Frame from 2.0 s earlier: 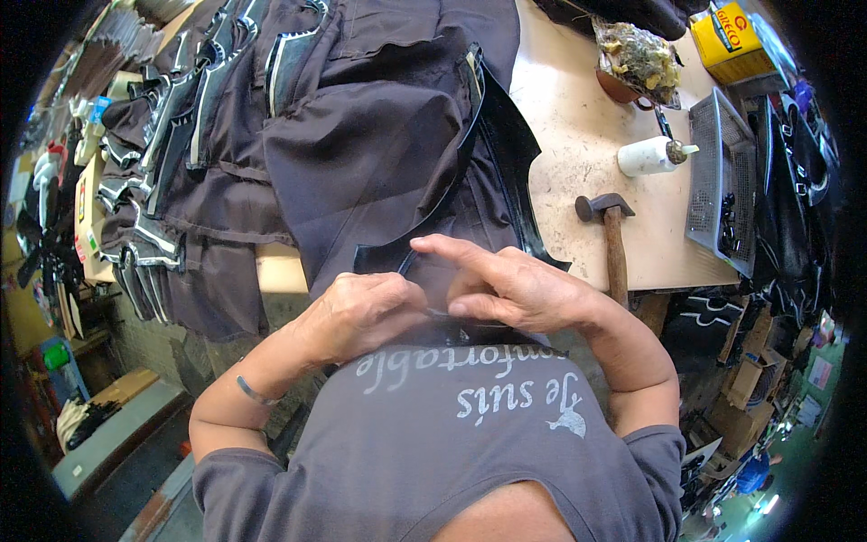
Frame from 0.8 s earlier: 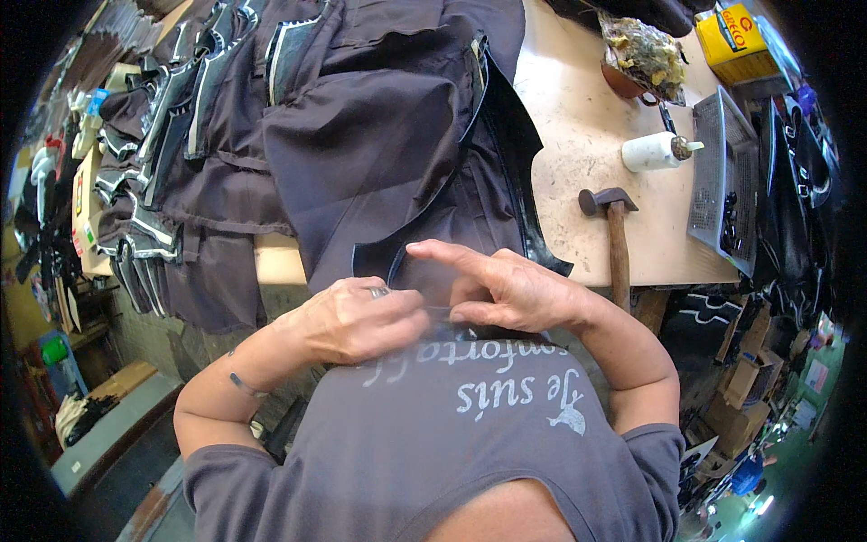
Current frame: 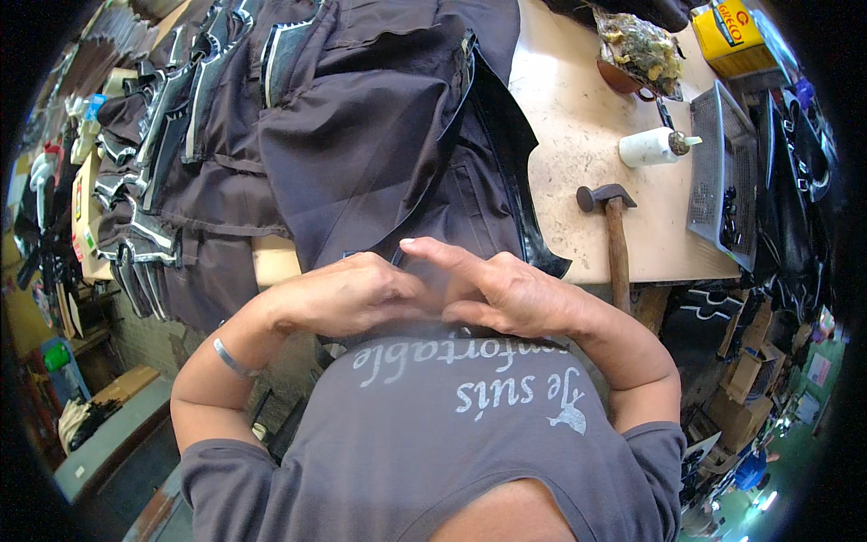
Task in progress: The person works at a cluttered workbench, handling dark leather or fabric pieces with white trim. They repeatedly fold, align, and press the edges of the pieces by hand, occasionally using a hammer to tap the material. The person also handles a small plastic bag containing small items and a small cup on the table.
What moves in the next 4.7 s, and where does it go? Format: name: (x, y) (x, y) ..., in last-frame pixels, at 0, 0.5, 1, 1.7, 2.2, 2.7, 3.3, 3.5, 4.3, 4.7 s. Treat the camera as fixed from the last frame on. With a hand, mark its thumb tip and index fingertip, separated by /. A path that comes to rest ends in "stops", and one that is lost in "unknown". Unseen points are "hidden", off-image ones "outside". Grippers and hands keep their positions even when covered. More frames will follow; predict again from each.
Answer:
dark fabric bag lining with black leather trim: (400, 183) (399, 181) (425, 172) (447, 64) (444, 69) hidden (431, 62) (436, 68) (430, 72) (429, 74)
hammer with wooden handle: (615, 230) (615, 230) (615, 230) (615, 230) (615, 230) (615, 230) (607, 210) (609, 218) (586, 159) (593, 179)
left hand: (413, 313)/(422, 309) (430, 309)/(426, 306) (439, 222)/(443, 198) (484, 190)/(541, 159) outside unknown
right hand: (453, 313)/(410, 233) (465, 314)/(419, 244) (466, 350)/(407, 294) (542, 172)/(543, 155) (560, 108)/(543, 69) unknown

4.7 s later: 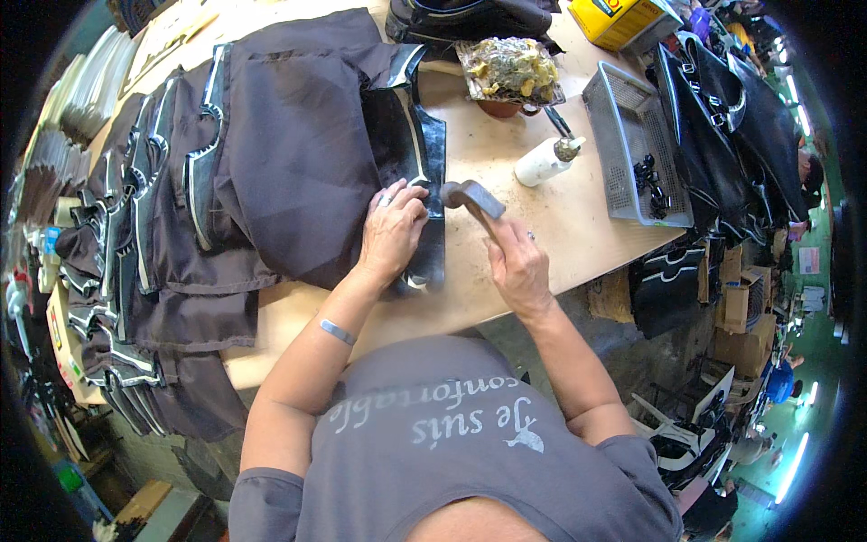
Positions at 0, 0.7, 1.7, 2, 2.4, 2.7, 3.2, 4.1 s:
dark fabric bag lining with black leather trim: (325, 165) (325, 164) (266, 220) (249, 155) (432, 196) (376, 253) (354, 272) (350, 264)
hammer with wooden handle: (488, 221) (518, 245) (513, 246) stops
left hand: (424, 219)/(421, 213) (400, 229)/(409, 219) outside outside (272, 349)/(288, 261) (338, 290)/(336, 259) (356, 309)/(352, 290) (337, 311)/(336, 293)
right hand: (489, 242)/(479, 214) (513, 253)/(517, 222) unknown

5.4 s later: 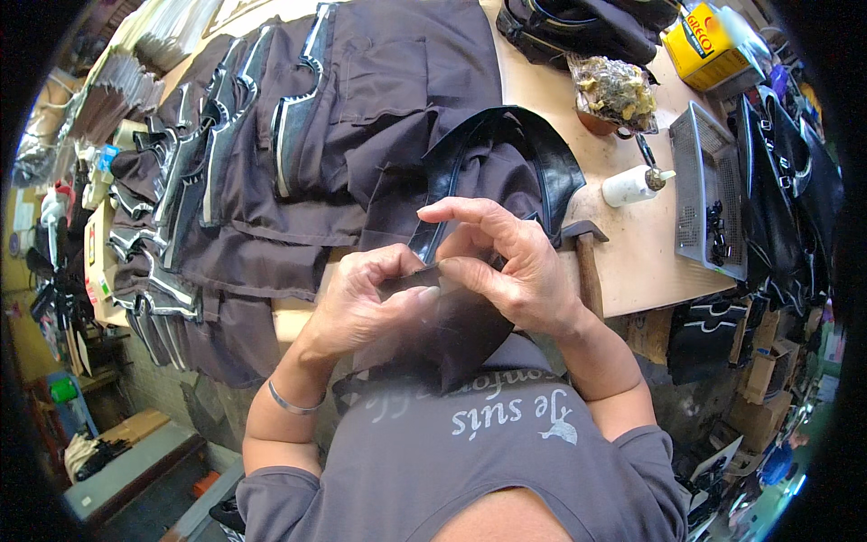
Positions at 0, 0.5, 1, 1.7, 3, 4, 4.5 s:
dark fabric bag lining with black leather trim: (454, 244) (452, 252) (452, 256) (447, 255) (454, 250) (449, 241) (463, 214)
left hand: (432, 291)/(424, 293) (433, 277)/(421, 301) (439, 318)/(428, 310) (443, 344)/(426, 329) (418, 295)/(422, 277) (417, 313)/(422, 289) (413, 269)/(423, 246)
right hand: (447, 266)/(428, 214) (452, 275)/(432, 225) (457, 281)/(441, 231) (457, 291)/(441, 244) (474, 284)/(457, 262) (479, 284)/(462, 255) (478, 331)/(443, 294)

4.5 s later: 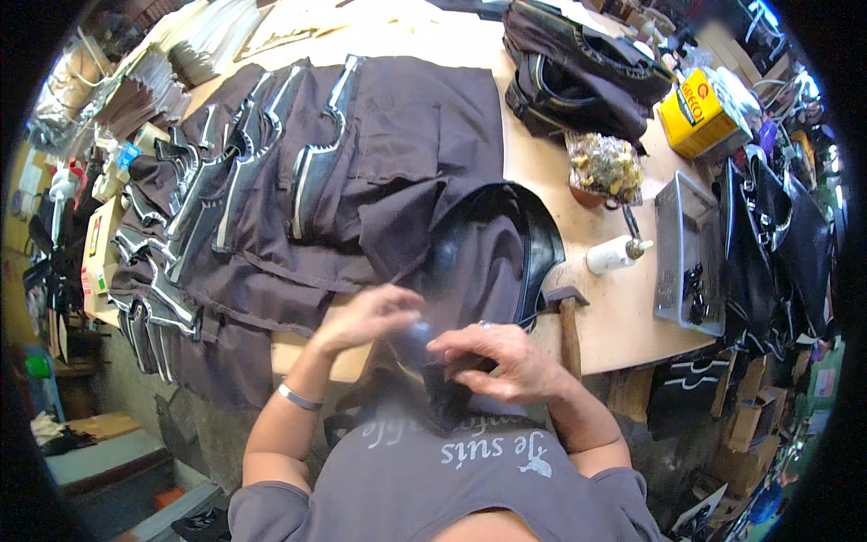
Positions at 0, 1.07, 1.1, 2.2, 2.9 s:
dark fabric bag lining with black leather trim: (461, 278) (452, 260) (450, 255) (442, 191) (416, 198)
left hand: (410, 321)/(420, 301) (480, 316)/(487, 294) (478, 303)/(486, 282) (376, 151)/(378, 135) (564, 321)/(543, 204)
right hand: (465, 379)/(438, 345) (467, 380)/(432, 368) (470, 380)/(435, 369) (499, 245)/(482, 211) (620, 210)/(564, 115)

